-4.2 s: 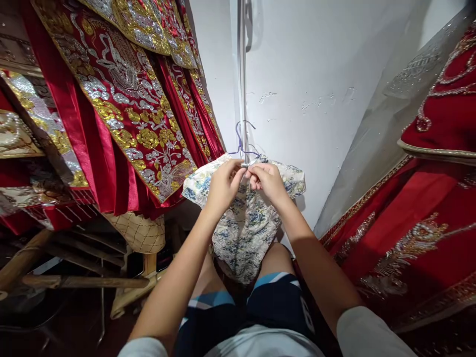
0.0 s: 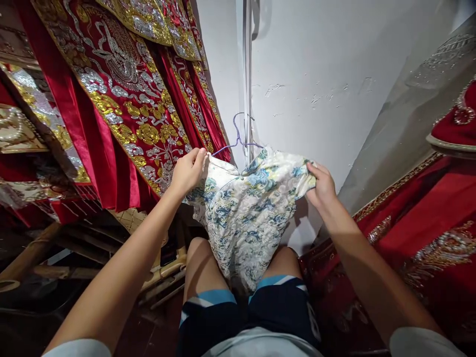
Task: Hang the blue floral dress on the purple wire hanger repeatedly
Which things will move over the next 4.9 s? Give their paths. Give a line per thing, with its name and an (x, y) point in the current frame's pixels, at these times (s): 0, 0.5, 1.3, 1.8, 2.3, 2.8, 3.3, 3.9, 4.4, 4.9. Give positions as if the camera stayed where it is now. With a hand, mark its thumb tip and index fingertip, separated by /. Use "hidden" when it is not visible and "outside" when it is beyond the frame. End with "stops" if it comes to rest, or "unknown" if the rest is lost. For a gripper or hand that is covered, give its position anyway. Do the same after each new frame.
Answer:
blue floral dress: (247, 210) (202, 262) (251, 201) (243, 217) (240, 213) (247, 206) (249, 205) (244, 208) (263, 214) (252, 256)
purple wire hanger: (242, 152) (174, 187) (254, 131) (247, 162) stops
left hand: (206, 152)/(205, 163) (182, 156)/(204, 172) (216, 219)/(221, 211) (225, 237)/(220, 224) (232, 239)/(227, 228) (250, 243)/(252, 245) (247, 242)/(248, 244) (208, 151)/(211, 152) (225, 207)/(224, 211) (254, 211)/(257, 213)
right hand: (305, 160)/(300, 162) (262, 206)/(248, 195) (336, 153)/(331, 158) (321, 220)/(313, 218) (251, 232)/(253, 247) (249, 233)/(251, 241) (254, 158)/(253, 166) (247, 194)/(251, 201) (279, 217)/(280, 225) (248, 231)/(244, 227)

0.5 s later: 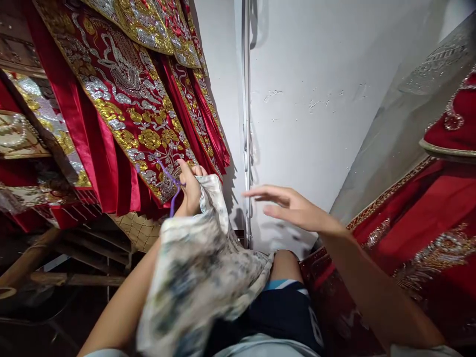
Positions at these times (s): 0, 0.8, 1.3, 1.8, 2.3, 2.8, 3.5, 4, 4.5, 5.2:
blue floral dress: (202, 266) (251, 203) (243, 219) (240, 215) (247, 208) (249, 207) (243, 211) (263, 216) (253, 258) (241, 239)
purple wire hanger: (174, 190) (253, 135) (247, 165) stops
left hand: (183, 159)/(205, 175) (216, 222)/(221, 214) (225, 240)/(220, 227) (232, 241)/(227, 231) (250, 246)/(253, 248) (247, 244)/(248, 247) (208, 154)/(211, 155) (225, 210)/(224, 213) (254, 214)/(257, 216) (213, 244)/(213, 246)
right hand: (262, 209)/(248, 198) (333, 156)/(328, 161) (320, 222)/(312, 220) (251, 234)/(253, 249) (249, 235)/(251, 244) (254, 162)/(253, 169) (247, 196)/(251, 203) (279, 219)/(280, 228) (248, 233)/(244, 230) (253, 185)/(251, 186)

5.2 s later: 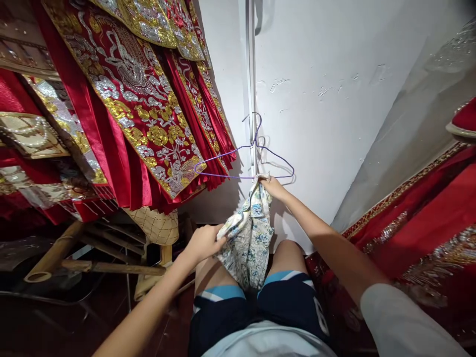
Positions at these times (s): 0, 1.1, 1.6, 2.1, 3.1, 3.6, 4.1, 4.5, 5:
blue floral dress: (249, 233) (253, 222) (267, 209) (266, 208) hidden hidden (244, 215) (245, 214) (257, 199)
purple wire hanger: (249, 162) (273, 165) (260, 149) (257, 152) hidden hidden (249, 161) stops
left hand: (222, 238)/(222, 240) (226, 169)/(234, 160) (220, 158)/(221, 157) (222, 169)/(220, 167) unknown
right hand: (261, 179)/(258, 181) (280, 197)/(274, 195) (311, 170)/(305, 168) (339, 168)/(313, 172) (293, 251)/(284, 205) (292, 233)/(276, 225) (262, 235)/(264, 245) (269, 234)/(271, 246) (253, 206)/(251, 213)

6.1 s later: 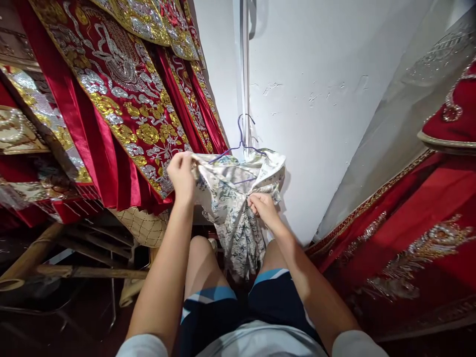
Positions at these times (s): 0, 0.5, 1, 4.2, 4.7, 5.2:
blue floral dress: (239, 206) (259, 214) (251, 259) (221, 224) (202, 266) (253, 208)
purple wire hanger: (242, 159) (242, 159) (242, 159) (174, 174) (199, 222) (268, 138)
right hand: (250, 198)/(250, 206) (277, 229)/(281, 241) unknown

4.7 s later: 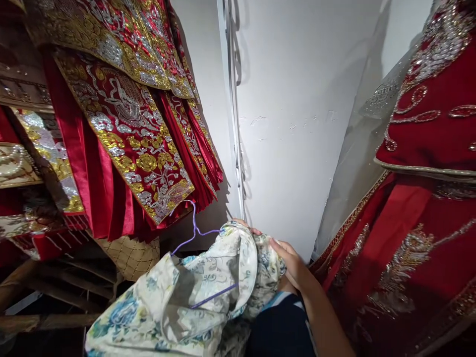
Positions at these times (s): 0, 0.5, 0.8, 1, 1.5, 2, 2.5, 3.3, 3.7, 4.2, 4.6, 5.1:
blue floral dress: (199, 297) (249, 229) (240, 232) (238, 238) (233, 233) (233, 233) (237, 221) (240, 230) (240, 231) (249, 226) (258, 254) (252, 299)
purple wire hanger: (199, 248) (258, 167) (234, 171) (232, 175) (236, 180) stops
right hand: (268, 240)/(260, 242) (318, 192)/(311, 194) (292, 190)/(287, 189) (291, 197)/(287, 193) (262, 239)/(264, 248) (246, 255)/(252, 268) (247, 250)/(247, 261) (244, 188)/(243, 196) (244, 198)/(246, 207) (252, 237)/(251, 247) (260, 254)/(268, 264) unknown

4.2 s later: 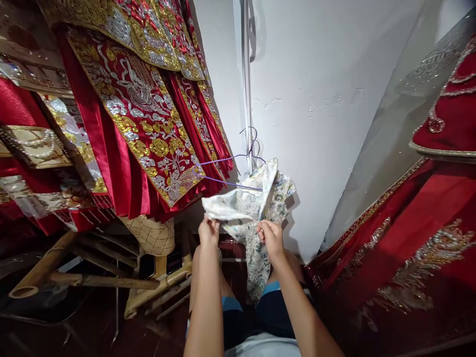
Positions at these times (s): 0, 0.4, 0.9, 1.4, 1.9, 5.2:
blue floral dress: (257, 213) (265, 240) (257, 279) (256, 235) (240, 228) hidden
left hand: (208, 212)/(211, 214) (238, 223)/(240, 226) (252, 230)/(257, 231) (227, 253)/(219, 260) (203, 206)/(207, 210) unknown
right hand: (259, 223)/(258, 233) (267, 240)/(274, 250) unknown

